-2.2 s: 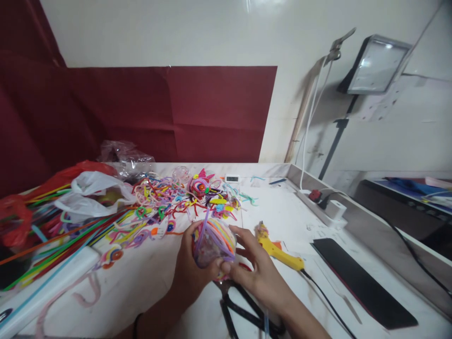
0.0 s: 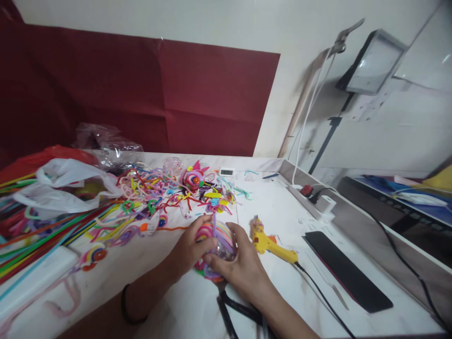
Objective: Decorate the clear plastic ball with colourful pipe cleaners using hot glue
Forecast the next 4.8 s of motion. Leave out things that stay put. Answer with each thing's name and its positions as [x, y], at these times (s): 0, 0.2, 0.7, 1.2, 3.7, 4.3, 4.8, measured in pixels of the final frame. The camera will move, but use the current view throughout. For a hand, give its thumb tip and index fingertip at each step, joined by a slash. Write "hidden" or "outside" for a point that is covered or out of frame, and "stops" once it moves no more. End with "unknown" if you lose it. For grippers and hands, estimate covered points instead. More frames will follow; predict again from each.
clear plastic ball wrapped in colourful pipe cleaners: [215, 250] [215, 248] [213, 245] [214, 247] [205, 239] stops
large black-handled scissors: [234, 309] [234, 309] [234, 309] [234, 309] hidden [260, 257] [257, 254]
left hand: [216, 239]/[215, 220] [216, 237]/[214, 220] [216, 230]/[210, 215] [214, 230]/[208, 214] [203, 233]/[195, 208] [204, 237]/[201, 214] [203, 238]/[203, 214]
right hand: [208, 256]/[222, 226] [207, 256]/[223, 223] [328, 256]/[319, 249] [307, 276]/[296, 281] unknown

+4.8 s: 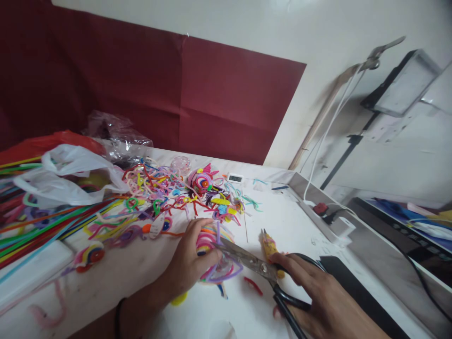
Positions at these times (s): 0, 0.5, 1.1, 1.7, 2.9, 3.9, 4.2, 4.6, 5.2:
clear plastic ball wrapped in colourful pipe cleaners: [217, 252] [217, 252] [217, 251] [217, 252] [215, 252] [206, 237] [207, 236] [212, 240] [220, 243]
large black-handled scissors: [274, 278] [273, 278] [271, 276] [280, 273] [286, 236] stops
left hand: [214, 250]/[214, 223] [213, 248]/[214, 222] [215, 247]/[215, 223] [216, 245]/[215, 222] [214, 242]/[206, 213] [198, 218]/[194, 203] [195, 217]/[197, 205] [200, 221]/[202, 207] [203, 215]/[205, 203]
right hand: [277, 300]/[267, 259] [273, 299]/[265, 260] [274, 293]/[264, 261] [277, 292]/[268, 257] [214, 226]/[213, 227] [226, 237]/[225, 228] [210, 271]/[220, 221] [208, 280]/[225, 221] [216, 279]/[238, 223]

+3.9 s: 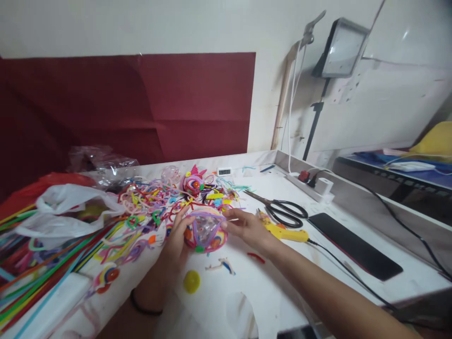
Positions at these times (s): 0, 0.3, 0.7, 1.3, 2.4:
clear plastic ball wrapped in colourful pipe cleaners: [205, 231] [205, 229] [209, 231] [216, 231] [223, 231]
left hand: [194, 216]/[188, 205] [191, 217]/[191, 206] [195, 219]/[196, 206] [196, 213]/[197, 202] [209, 219]/[204, 201]
right hand: [219, 224]/[220, 218] [210, 255]/[213, 213] [209, 262]/[216, 212] [215, 259]/[227, 209] [221, 259]/[238, 207]

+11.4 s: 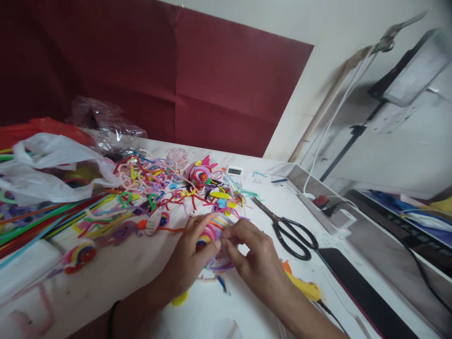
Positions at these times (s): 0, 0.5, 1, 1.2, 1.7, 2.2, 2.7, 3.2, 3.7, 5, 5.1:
left hand: [213, 240]/[218, 214] [212, 239]/[218, 214] [212, 240]/[218, 215] [211, 240]/[218, 215] [211, 239]/[217, 214] [211, 241]/[218, 214] [213, 241]/[219, 217] [211, 241]/[217, 217] [210, 240]/[216, 217] [206, 227]/[206, 212] [206, 227]/[206, 212]
right hand: [228, 240]/[221, 241] [226, 240]/[222, 243] [225, 240]/[223, 243] [226, 238]/[224, 242] [223, 237]/[221, 242] [224, 237]/[223, 242] [224, 236]/[226, 240] [227, 239]/[225, 241] [224, 238]/[223, 237] [220, 228]/[216, 229] [220, 227]/[216, 229]

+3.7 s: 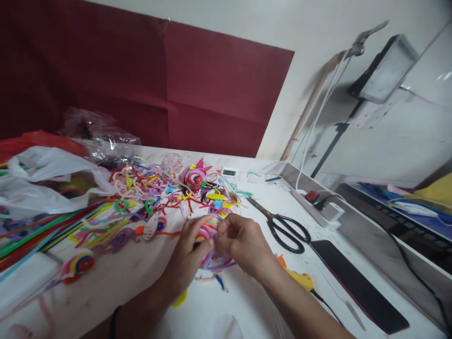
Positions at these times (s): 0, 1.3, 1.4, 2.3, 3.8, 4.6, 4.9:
left hand: [206, 241]/[212, 218] [202, 229]/[202, 214] [202, 229]/[201, 215] unknown
right hand: [219, 238]/[218, 237] [215, 229]/[211, 230] [215, 228]/[211, 230] [227, 244]/[227, 238] [219, 241]/[222, 231] stops

